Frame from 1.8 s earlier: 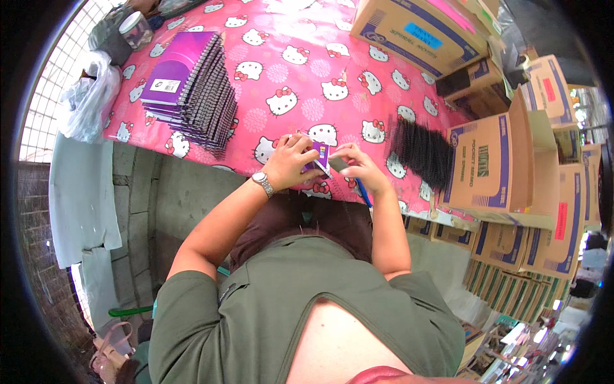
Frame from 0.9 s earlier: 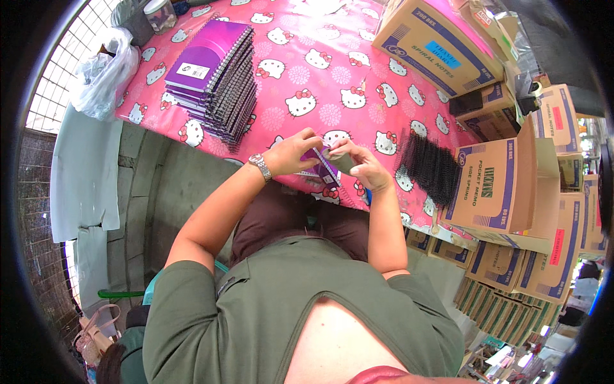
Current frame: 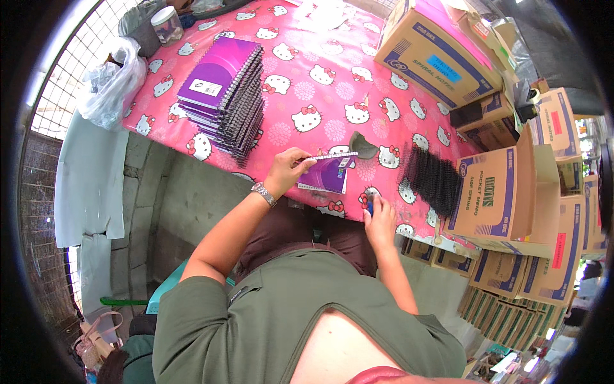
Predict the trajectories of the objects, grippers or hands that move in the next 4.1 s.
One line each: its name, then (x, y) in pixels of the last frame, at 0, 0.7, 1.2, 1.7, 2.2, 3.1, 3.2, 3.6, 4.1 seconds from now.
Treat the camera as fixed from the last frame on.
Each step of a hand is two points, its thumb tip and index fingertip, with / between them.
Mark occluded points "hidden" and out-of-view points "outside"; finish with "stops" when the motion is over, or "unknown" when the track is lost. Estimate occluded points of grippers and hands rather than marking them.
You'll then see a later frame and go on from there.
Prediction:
purple spiral notebook: (331, 159) (335, 160) (204, 65) (219, 72) stops
purple spiral notebook: (322, 179) (322, 179) (322, 179) (322, 179) (318, 194) (320, 174) (319, 174) (296, 167) (296, 168)
blue-handled pliers: (370, 204) (329, 191) (372, 196) stops
black spiral coil: hidden hidden hidden hidden (380, 191) (334, 198) (325, 199) (333, 176) (324, 180)
left hand: (312, 162)/(310, 157) (313, 163)/(317, 154) (171, 69)/(166, 61) (242, 84)/(238, 69) (316, 208)/(325, 190) (317, 177)/(319, 167) (317, 178)/(319, 167) (307, 175)/(309, 167) (309, 178)/(308, 170)
right hand: (364, 211)/(376, 195) (333, 187)/(326, 179) (387, 166)/(394, 161) (415, 158)/(421, 151) (380, 192)/(378, 182) (330, 192)/(349, 164) (325, 196)/(345, 164) (332, 178)/(328, 168) (325, 186)/(323, 175)

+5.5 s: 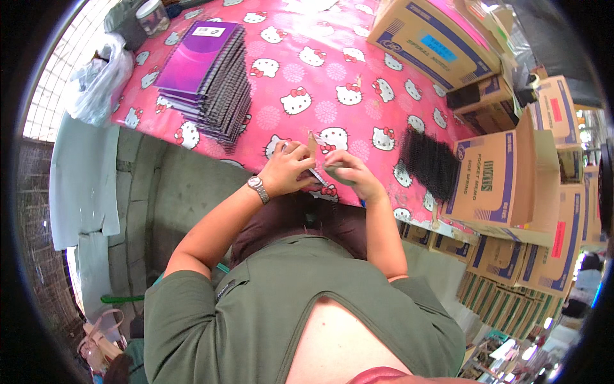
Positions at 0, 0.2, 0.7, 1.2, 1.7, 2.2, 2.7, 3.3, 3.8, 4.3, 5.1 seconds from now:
purple spiral notebook: (309, 173) (310, 173) (308, 167) (314, 169) (311, 165) (308, 150) (311, 151) (310, 143) (181, 57) (201, 52) (195, 51)
dark green rubber pad: (339, 174) (334, 169) (326, 162) (327, 153) (318, 153) (370, 137) stops
blue-handled pliers: (364, 203) (364, 203) (364, 203) (364, 203) (364, 203) (361, 180) (286, 177) (296, 193) (425, 155) (338, 37) (259, 45)
black spiral coil: (319, 179) (321, 178) (313, 167) (318, 167) (314, 163) (316, 142) (313, 142) (313, 140) hidden hidden hidden
left hand: (311, 179)/(312, 163) (311, 179)/(312, 162) (299, 163)/(304, 149) (306, 167)/(305, 154) (302, 163)/(301, 148) (286, 153)/(284, 148) (284, 152)/(284, 143) (286, 154)/(289, 145) outside (194, 47)/(199, 28) (192, 101)/(189, 106)
right hand: (335, 172)/(327, 165) (324, 177)/(321, 164) (325, 165)/(322, 157) (329, 156)/(319, 146) (317, 161)/(313, 152) (356, 190)/(373, 173) (300, 188)/(305, 161) (312, 182)/(297, 168) (334, 147)/(335, 119) (273, 92)/(273, 69) (239, 86)/(234, 56)

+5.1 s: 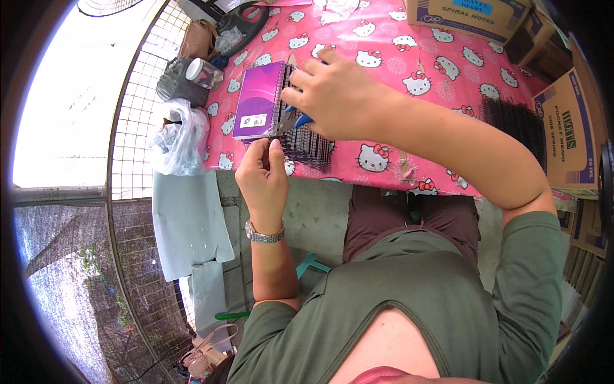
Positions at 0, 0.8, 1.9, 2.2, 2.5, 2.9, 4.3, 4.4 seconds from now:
blue-handled pliers: (296, 118) (300, 118) (308, 112) (300, 120) (301, 122) (313, 119) (309, 134) (314, 131)
left hand: (275, 142)/(274, 145) (270, 143)/(279, 152) (259, 147)/(271, 147) (280, 143)/(280, 151) (267, 149)/(278, 151) (281, 145)/(280, 148) (286, 151)/(284, 154) (283, 154)/(281, 156)
right hand: (312, 116)/(296, 94) (309, 108)/(301, 98) (326, 105)/(301, 95) (315, 108)/(307, 104) (317, 108)/(312, 106) (322, 108)/(312, 103) (323, 124)/(325, 121) (325, 122)/(327, 119)

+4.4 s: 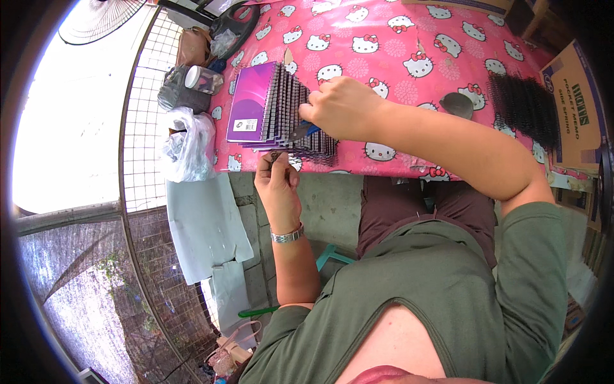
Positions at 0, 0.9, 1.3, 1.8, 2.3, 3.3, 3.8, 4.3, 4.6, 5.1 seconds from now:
blue-handled pliers: (306, 130) (310, 131) (319, 129) (314, 133) (311, 139) (324, 131) (326, 131) (326, 133) (320, 142) (325, 144)
bunch of black coil offcuts: (274, 158) (282, 160) (282, 164) (281, 165) (286, 161) (291, 163) (292, 164) (292, 164) (294, 165) (301, 166)
left hand: (283, 153)/(281, 156) (295, 150)/(292, 157) (293, 153)/(293, 160) (289, 153)/(292, 160) (298, 154)/(298, 158) (298, 154)/(297, 156) (297, 155)/(296, 156) (301, 156)/(296, 158) (308, 155)/(301, 157) (313, 157)/(300, 155)
right hand: (322, 117)/(324, 114) (322, 118)/(323, 115) (326, 115)/(323, 109) (327, 123)/(326, 118) (324, 129)/(328, 125) (328, 118)/(327, 112) (330, 120)/(332, 116) (332, 123)/(333, 117) (330, 132)/(333, 128) (331, 130)/(330, 126)

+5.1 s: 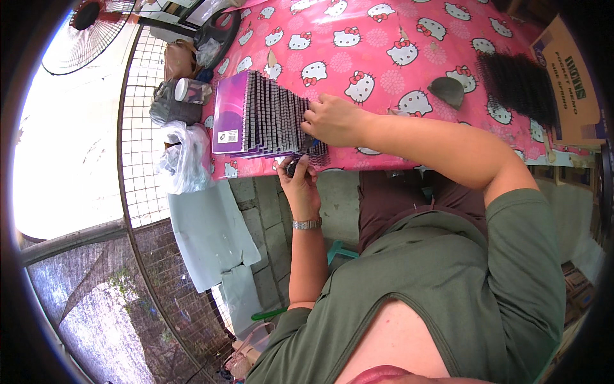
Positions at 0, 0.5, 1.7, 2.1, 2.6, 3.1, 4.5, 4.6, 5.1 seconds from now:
blue-handled pliers: (314, 144) (320, 140) (321, 147) (326, 140) (326, 140) (329, 138) (327, 148) stops
bunch of black coil offcuts: (293, 168) (293, 170) (302, 167) (302, 166) (303, 167) (299, 169) (311, 166) stops
left hand: (304, 158)/(291, 157) (301, 160)/(289, 160) (313, 157)/(300, 156) (314, 158)/(300, 157) (314, 159)/(300, 157) (309, 161)/(296, 159) (325, 159)/(309, 157) stops
right hand: (318, 130)/(318, 126) (321, 127)/(321, 123) (327, 134)/(332, 132) (330, 129)/(329, 125) (332, 128)/(328, 123) (335, 129)/(337, 128) (335, 140)/(337, 134) stops

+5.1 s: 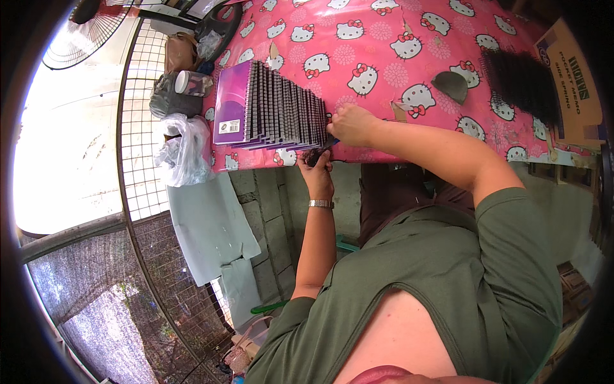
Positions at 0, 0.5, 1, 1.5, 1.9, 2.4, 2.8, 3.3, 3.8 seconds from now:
blue-handled pliers: (331, 141) (330, 140) (332, 139) (333, 140) (335, 137) (334, 142) (333, 139) (335, 137) (374, 134)
left hand: (326, 152)/(312, 150) (325, 153)/(311, 151) (330, 150)/(313, 151) (328, 152)/(313, 151) (326, 153)/(312, 153) (327, 151)/(314, 152) (326, 152)/(313, 154) (331, 148)/(316, 150) (315, 158)/(306, 158)
right hand: (341, 133)/(342, 130) (342, 134)/(346, 132) (342, 133)/(347, 130) (342, 136)/(347, 133) (341, 130)/(341, 125) (345, 141)/(348, 136) (340, 133)/(344, 130) (337, 127)/(340, 125) (376, 135)/(373, 123)

